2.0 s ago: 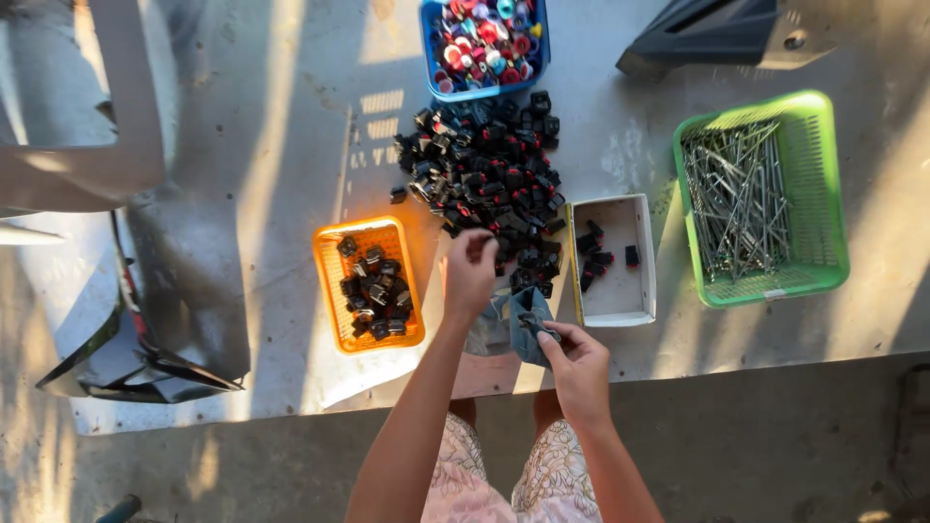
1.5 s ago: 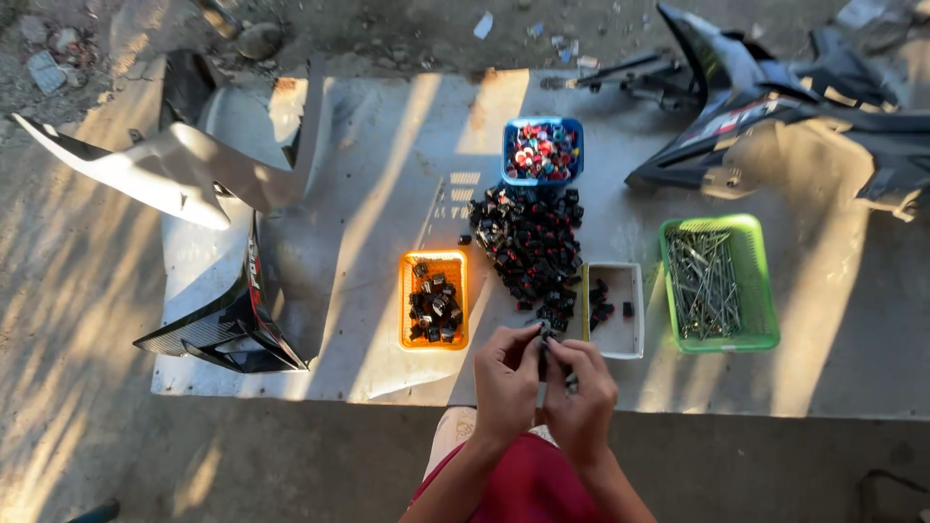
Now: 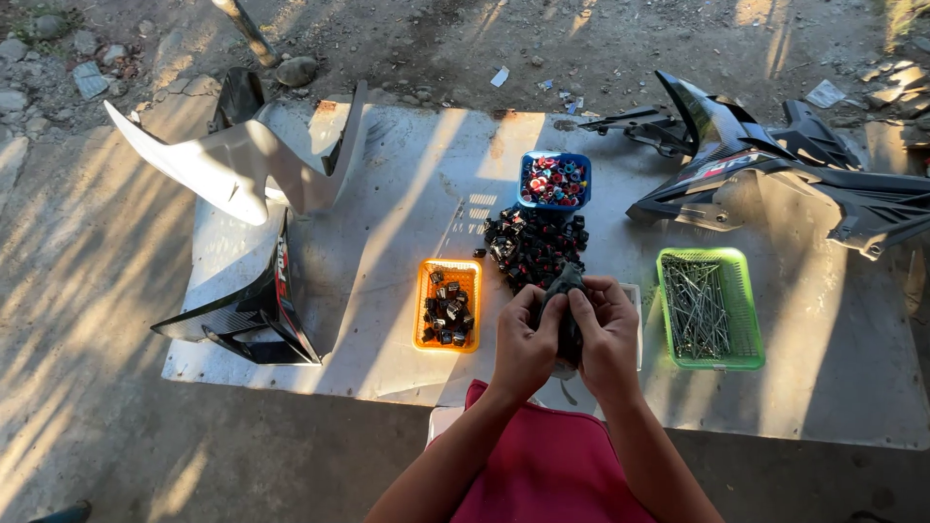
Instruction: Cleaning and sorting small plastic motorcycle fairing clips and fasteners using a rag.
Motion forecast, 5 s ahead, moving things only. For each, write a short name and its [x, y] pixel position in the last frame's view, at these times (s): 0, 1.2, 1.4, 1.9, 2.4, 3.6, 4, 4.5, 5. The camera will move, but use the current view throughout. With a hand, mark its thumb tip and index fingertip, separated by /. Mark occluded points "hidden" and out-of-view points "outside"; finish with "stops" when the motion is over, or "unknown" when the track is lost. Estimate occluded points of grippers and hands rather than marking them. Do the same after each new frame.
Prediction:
blue-grey rag: [564, 308] [561, 321] [573, 338] [574, 346] [570, 327] [577, 316] [569, 312] [572, 301] [566, 309]
small black plastic clip: hidden [548, 302] [533, 321] [544, 318] hidden hidden hidden [552, 294] [535, 300]
left hand: [557, 298]/[565, 314] [553, 311]/[564, 332] [527, 309]/[539, 323] [545, 317]/[549, 305] [546, 302]/[548, 294] [572, 297]/[575, 300] [555, 290]/[566, 290] [548, 292]/[550, 278] [530, 304]/[549, 298]
right hand: [576, 289]/[572, 284] [567, 321]/[560, 310] [589, 311]/[593, 299] [562, 324]/[567, 328] [575, 292]/[569, 295] [583, 298]/[583, 292] [581, 298]/[577, 291] [577, 300]/[576, 294] [560, 320]/[550, 315]

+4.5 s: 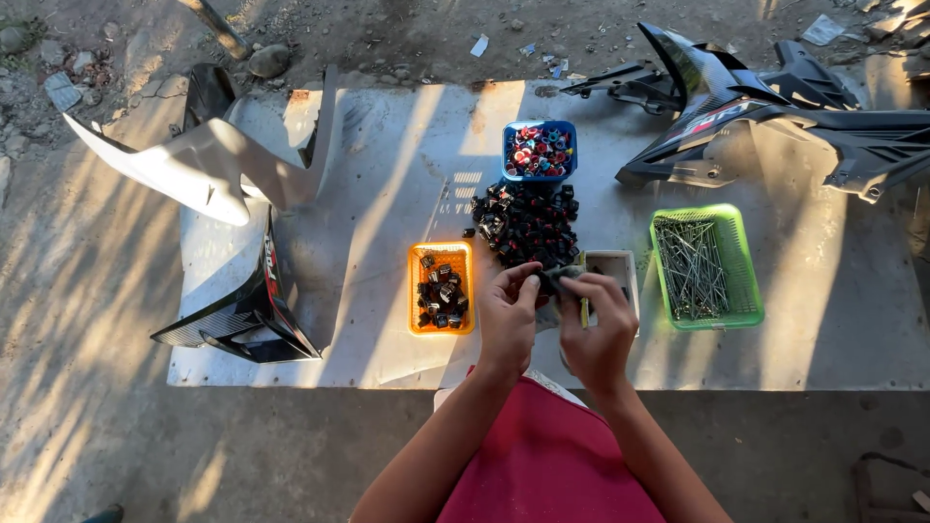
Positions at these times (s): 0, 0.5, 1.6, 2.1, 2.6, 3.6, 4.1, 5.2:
blue-grey rag: [559, 288] [553, 297] [575, 310] [573, 312] [540, 342] [541, 311] [566, 289] [547, 308]
small black plastic clip: [541, 280] [522, 288] [566, 289] [566, 292] [569, 273] hidden hidden hidden
left hand: [536, 278]/[538, 263] [518, 293]/[535, 286] [565, 296]/[568, 286] [567, 290]/[569, 282] [572, 280]/[565, 272] [551, 283]/[553, 265] [559, 294]/[555, 266] [548, 283]/[553, 250]
right hand: [565, 286]/[562, 280] [548, 308]/[536, 304] [581, 289]/[573, 286] [584, 290]/[576, 289] [553, 312]/[547, 310] [566, 317]/[563, 313] [570, 290]/[572, 279] [554, 283]/[550, 283]

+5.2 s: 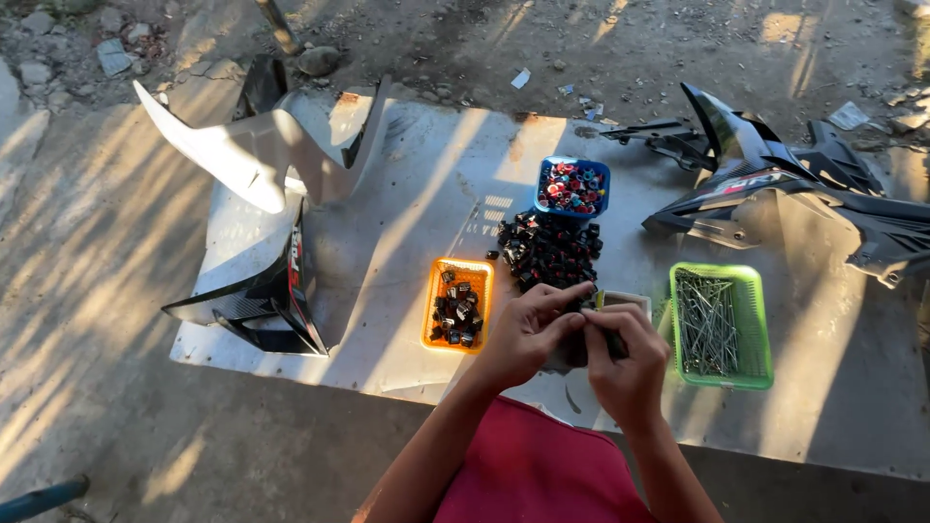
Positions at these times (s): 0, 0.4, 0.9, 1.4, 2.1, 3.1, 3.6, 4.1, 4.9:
blue-grey rag: [575, 343] [586, 339] [594, 333] [605, 330] [588, 332] [577, 321] [556, 330] [560, 352] [610, 356]
small black plastic clip: [578, 302] [579, 305] [589, 308] [583, 310] [568, 305] [564, 300] [550, 305] [554, 319] [586, 333]
left hand: [579, 318]/[587, 285] [587, 315]/[583, 301] [584, 305]/[594, 297] [590, 321]/[596, 286] [580, 321]/[575, 286] [567, 311]/[572, 290] [554, 317]/[564, 301] [556, 326]/[561, 314] [601, 347]/[596, 320]
right hand: [585, 319]/[582, 318] [595, 312]/[595, 313] [606, 308]/[606, 307] [617, 306]/[616, 307] [588, 309]/[590, 311] [589, 311]/[594, 295] [563, 319]/[562, 315] [564, 348]/[563, 343] [615, 347]/[608, 343]

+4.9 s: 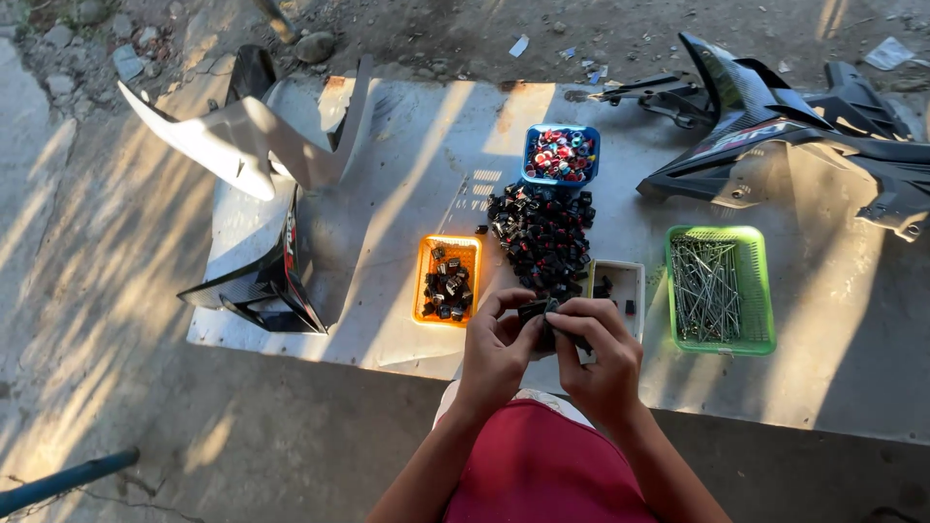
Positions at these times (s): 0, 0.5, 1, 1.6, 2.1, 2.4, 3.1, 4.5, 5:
blue-grey rag: [549, 331] [531, 323] [509, 313] [515, 304] [534, 293] [530, 297] [537, 305] [533, 329] [523, 315]
small black plastic clip: [532, 309] [524, 287] [508, 283] [510, 290] [524, 283] [524, 281] [525, 291] [519, 292] [516, 296]
left hand: [546, 323]/[544, 295] [532, 295]/[526, 276] [511, 289]/[516, 271] [502, 286]/[511, 285] [522, 288]/[526, 269] [516, 285]/[522, 266] [523, 302]/[526, 279] [515, 298]/[515, 279] [520, 293]/[514, 286]
right hand: [557, 322]/[545, 318] [544, 314]/[530, 313] [518, 303]/[506, 301] [522, 304]/[512, 292] [549, 282]/[538, 271] [548, 278]/[538, 271] [550, 297]/[541, 287] [549, 297]/[545, 296] [538, 303]/[529, 303]

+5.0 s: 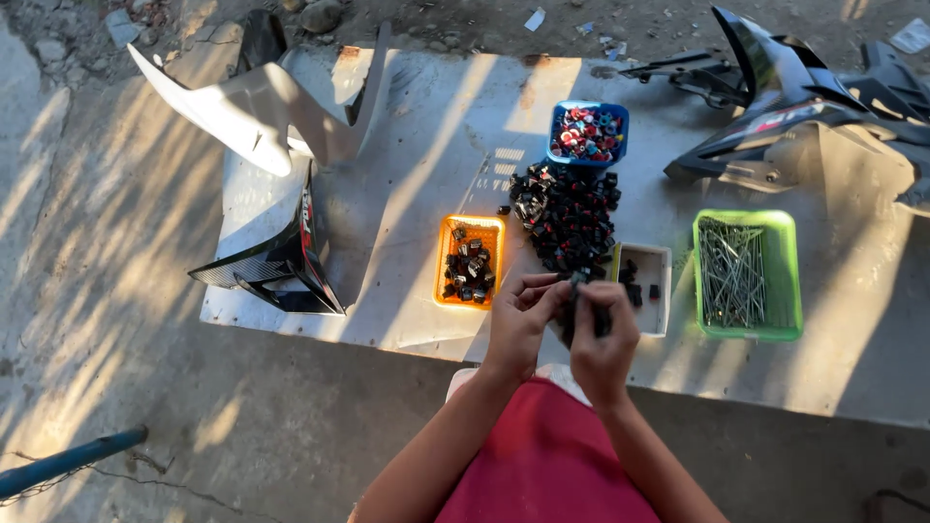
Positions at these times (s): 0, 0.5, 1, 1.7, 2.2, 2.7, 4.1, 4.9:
blue-grey rag: [574, 308] [517, 285] [521, 273] [555, 268] [573, 285] [560, 316] stops
small black plastic clip: [564, 288] [471, 291] hidden hidden hidden hidden hidden hidden
small black plastic clip: hidden hidden hidden [539, 245] [557, 279] [556, 289] hidden [553, 284]
left hand: [569, 285]/[559, 277] [489, 291]/[472, 287] [468, 265]/[454, 248] [554, 249]/[549, 244] [554, 289]/[563, 270] [556, 308]/[546, 291] [555, 298]/[559, 286] [554, 281]/[546, 271]
right hand: [589, 295]/[581, 296] [541, 282]/[532, 277] [547, 278]/[548, 266] [561, 270]/[566, 259] [571, 292]/[576, 280] [576, 296]/[577, 286] [573, 301]/[566, 301] [568, 295]/[565, 297]

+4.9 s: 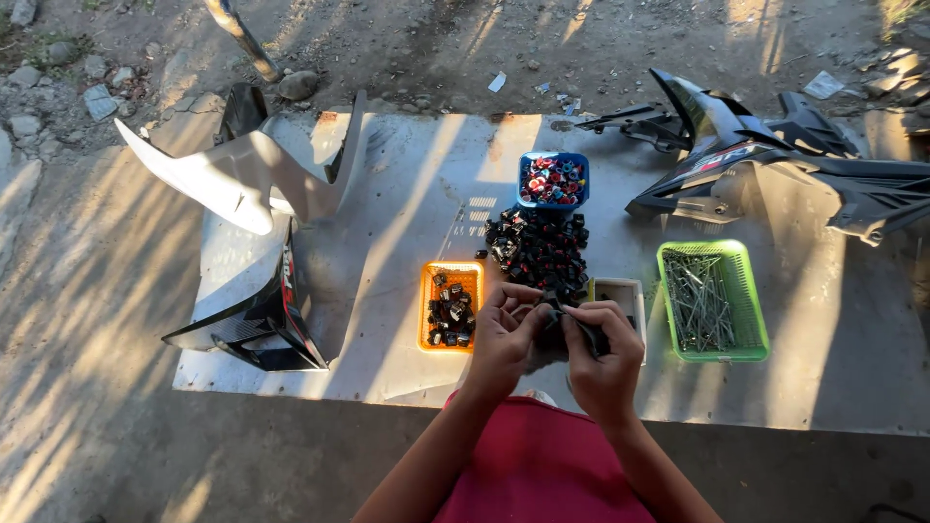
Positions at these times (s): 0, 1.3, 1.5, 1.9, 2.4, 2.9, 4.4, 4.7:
blue-grey rag: [564, 334] [565, 317] [574, 316] [560, 322] [555, 338] [557, 322] [578, 316] [589, 319]
left hand: [550, 305]/[541, 296] [542, 306]/[544, 278] [558, 320]/[561, 285] [540, 317]/[549, 284] [539, 319]/[531, 264] [549, 304]/[548, 282] [579, 315]/[562, 313] [525, 287]/[547, 297]
right hand: [565, 315]/[562, 317] [563, 314]/[556, 304] [573, 300]/[564, 290] [564, 313]/[555, 299] [558, 314]/[547, 302] [566, 312]/[561, 303] [578, 298]/[575, 289] [598, 294]/[604, 277]

